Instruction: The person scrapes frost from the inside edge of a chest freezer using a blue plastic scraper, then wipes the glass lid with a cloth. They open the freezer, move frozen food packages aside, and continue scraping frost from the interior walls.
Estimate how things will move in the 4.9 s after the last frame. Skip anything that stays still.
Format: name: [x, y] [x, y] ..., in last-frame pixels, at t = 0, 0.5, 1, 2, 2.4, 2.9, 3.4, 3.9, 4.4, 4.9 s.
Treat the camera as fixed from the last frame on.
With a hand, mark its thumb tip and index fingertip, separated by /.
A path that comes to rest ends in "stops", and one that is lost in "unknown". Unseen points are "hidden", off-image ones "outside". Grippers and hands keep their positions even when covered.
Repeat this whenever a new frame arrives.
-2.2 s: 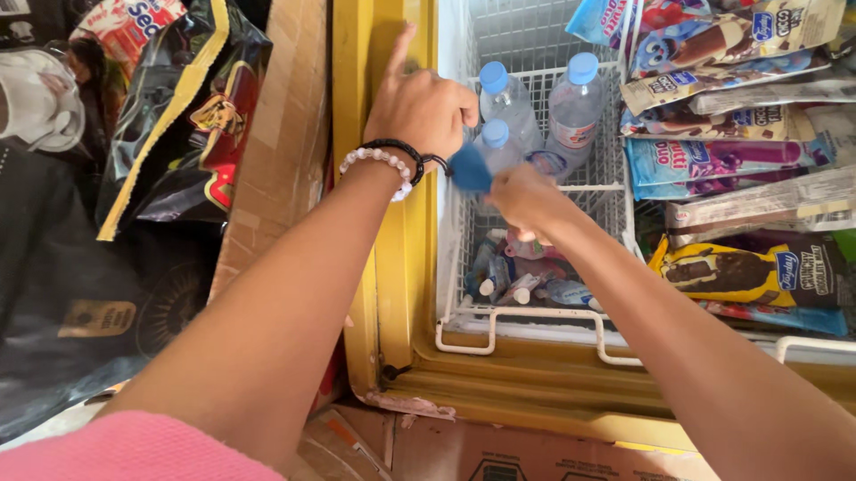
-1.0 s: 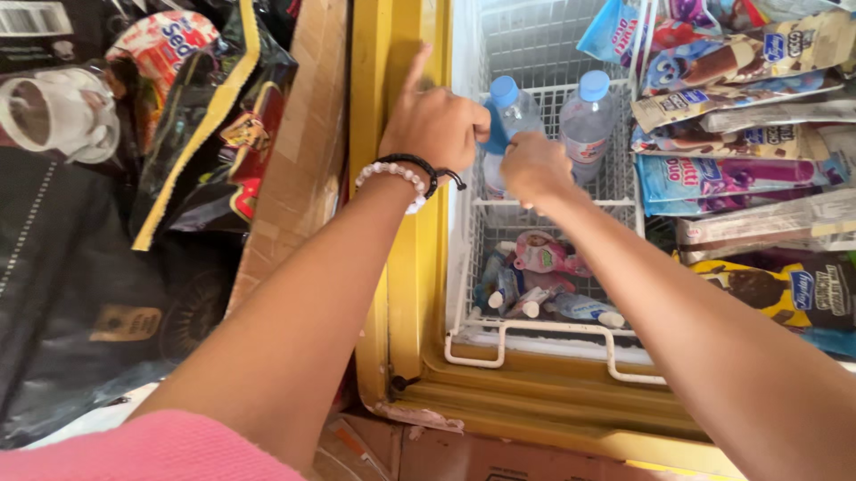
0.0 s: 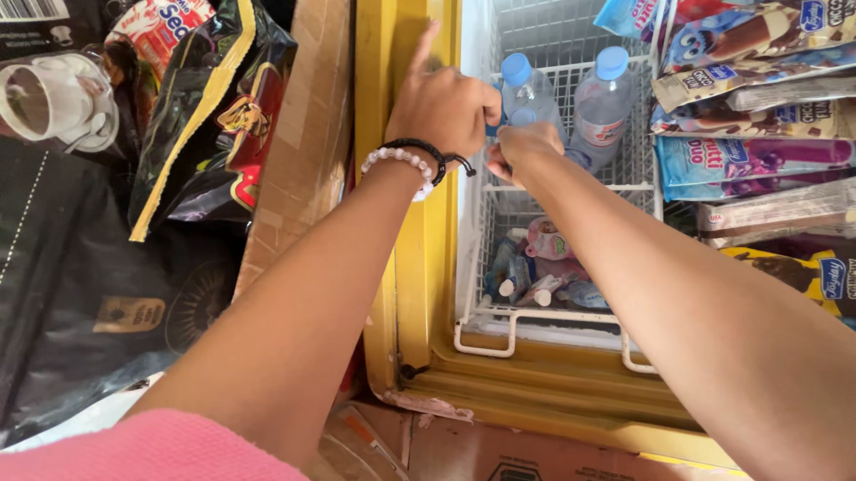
blue plastic scraper: [495, 132] [512, 154] [501, 114] [528, 173] [514, 221] [509, 219] [512, 207] [502, 244] [540, 220] [542, 234]
right hand: [500, 131]/[496, 144] [513, 156]/[500, 158] [508, 134]/[509, 126] [553, 218]/[554, 193] [563, 241]/[534, 214] [546, 227]/[522, 205] [546, 228]/[519, 211] [541, 250]/[518, 236] [583, 247]/[562, 217] [565, 255]/[558, 255]

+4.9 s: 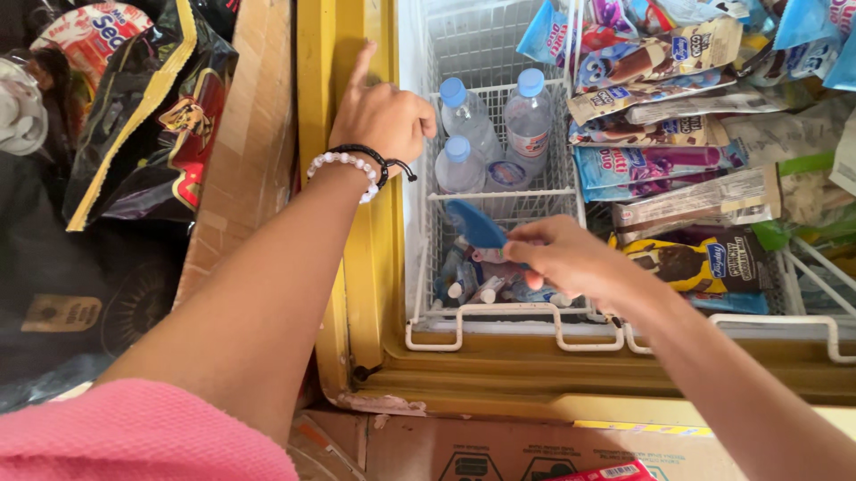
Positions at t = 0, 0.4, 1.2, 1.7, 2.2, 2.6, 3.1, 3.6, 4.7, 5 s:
blue plastic scraper: [486, 232] [442, 233] [444, 228] [441, 222] [432, 203] [431, 198] [434, 194] [432, 180] stops
right hand: [507, 249]/[503, 250] [452, 255]/[449, 231] [455, 250]/[452, 230] [452, 251]/[448, 233] [437, 231]/[441, 210] [437, 223]/[440, 207] [438, 221]/[445, 204] [431, 199]/[438, 186] stops

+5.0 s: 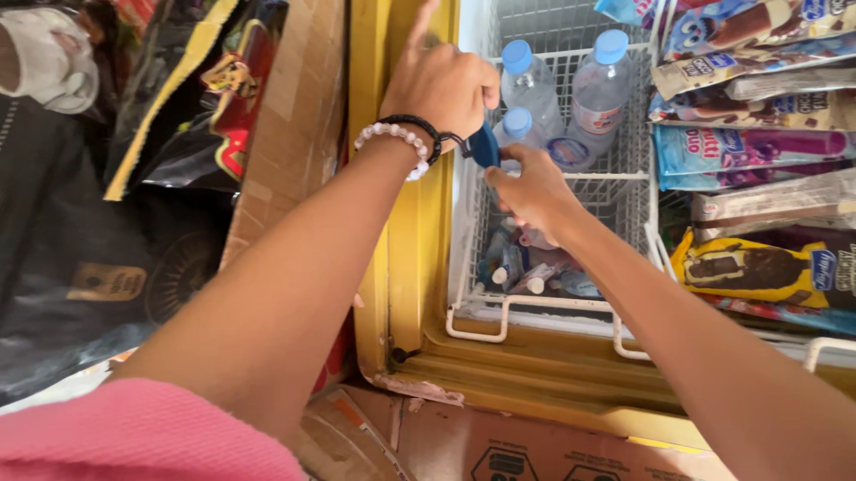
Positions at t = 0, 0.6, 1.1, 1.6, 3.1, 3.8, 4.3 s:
blue plastic scraper: [486, 148] [484, 159] [487, 140] [487, 143] [541, 206] outside outside
left hand: [477, 82]/[488, 109] [470, 84]/[484, 112] [469, 85]/[486, 115] [470, 84]/[485, 110] [467, 79]/[485, 108] [466, 60]/[481, 90] [459, 65]/[473, 96]
right hand: [487, 174]/[493, 161] [486, 185]/[491, 173] [486, 162]/[494, 147] [486, 166]/[492, 153] [554, 234]/[558, 227] outside outside

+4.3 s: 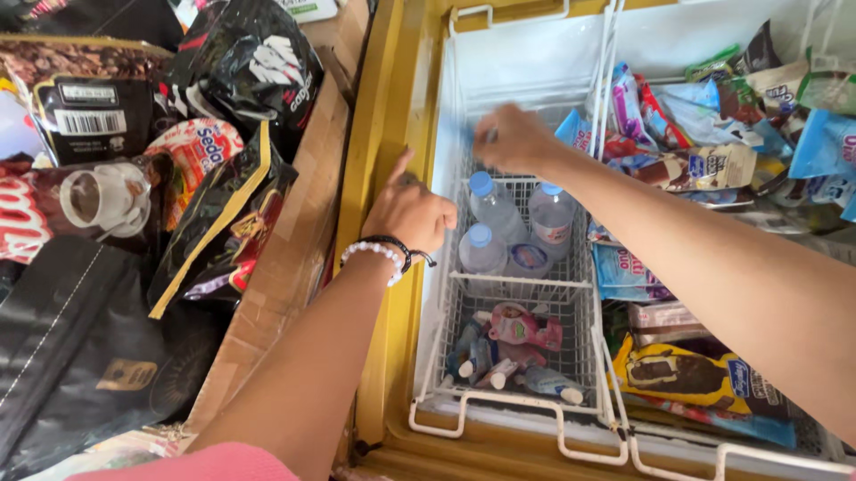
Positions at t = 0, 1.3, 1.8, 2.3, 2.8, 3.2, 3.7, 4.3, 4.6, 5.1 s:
blue plastic scraper: [464, 134] [461, 217] [662, 165] outside outside outside outside [843, 242] [677, 250] [554, 265]
left hand: [437, 210]/[450, 230] [436, 212]/[448, 226] [439, 206]/[447, 221] [435, 235]/[445, 256] [811, 338]/outside outside outside [798, 357]/[794, 303] [657, 343]/[658, 310] [529, 365]/[526, 335]
right hand: [478, 157]/[484, 155] [467, 211]/[475, 223] [666, 230]/[683, 245] outside outside outside outside outside/[817, 336] [692, 319]/[676, 343] [572, 328]/[557, 321]

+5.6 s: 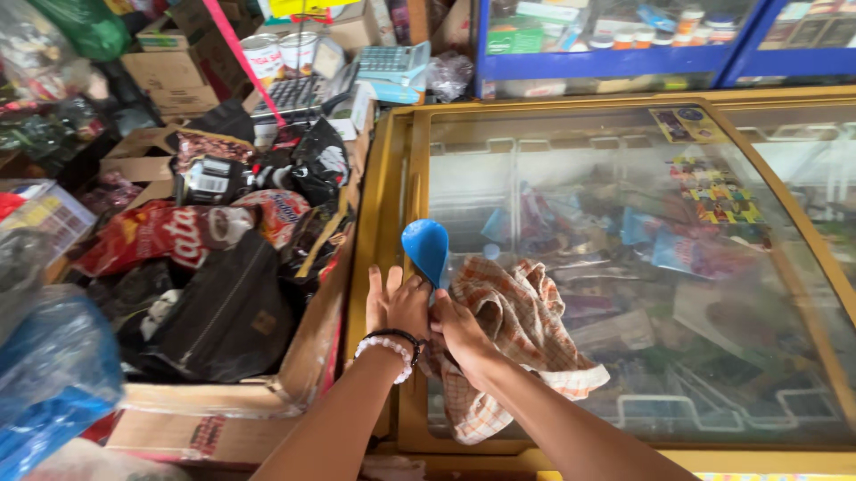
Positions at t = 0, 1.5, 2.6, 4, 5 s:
blue plastic scraper: [429, 258] [518, 251] [681, 355] [787, 236] [726, 136]
orange and white checkered cloth: [511, 341] [461, 367] [545, 401] [701, 335] [640, 217]
yellow-framed sliding glass freezer lid: [622, 271] [506, 257] stops
left hand: [425, 319]/[425, 293] [442, 337]/[430, 302] [654, 461]/[656, 377] [806, 344]/[784, 278] [717, 186]/[701, 156]
right hand: [443, 289]/[426, 319] [532, 308]/[524, 321] [699, 433]/[708, 429] [837, 322]/[827, 312] [739, 187]/[747, 168]

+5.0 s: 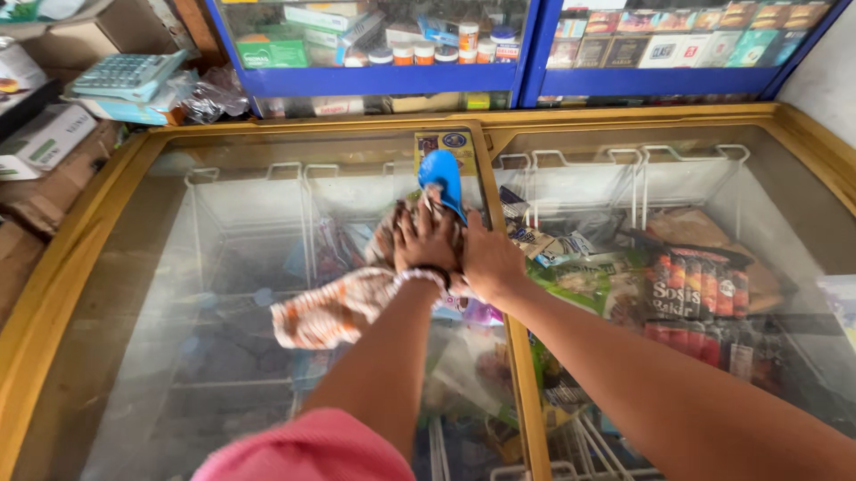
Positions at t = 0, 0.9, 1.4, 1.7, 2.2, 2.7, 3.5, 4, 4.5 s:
blue plastic scraper: [445, 184] [396, 173] [412, 216] [430, 259] [492, 238] [418, 225] [423, 283] [503, 345] [534, 316]
orange and white checkered cloth: [374, 274] [264, 194] [193, 348] [295, 407] [401, 351] [307, 256] [96, 386] [257, 465] [425, 444]
left hand: [466, 234]/[450, 200] [322, 192]/[307, 170] [269, 284]/[209, 265] [384, 366]/[320, 320] [505, 321]/[499, 275] [393, 228]/[354, 184] [148, 329]/[61, 331] [337, 417]/[249, 392] [518, 387]/[514, 337]
right hand: [460, 245]/[472, 221] [424, 214]/[426, 200] [440, 262]/[438, 247] [465, 319]/[464, 286] [513, 298]/[514, 277] [457, 296]/[451, 257] [462, 350]/[456, 308] [530, 416]/[528, 392] [555, 381]/[558, 359]

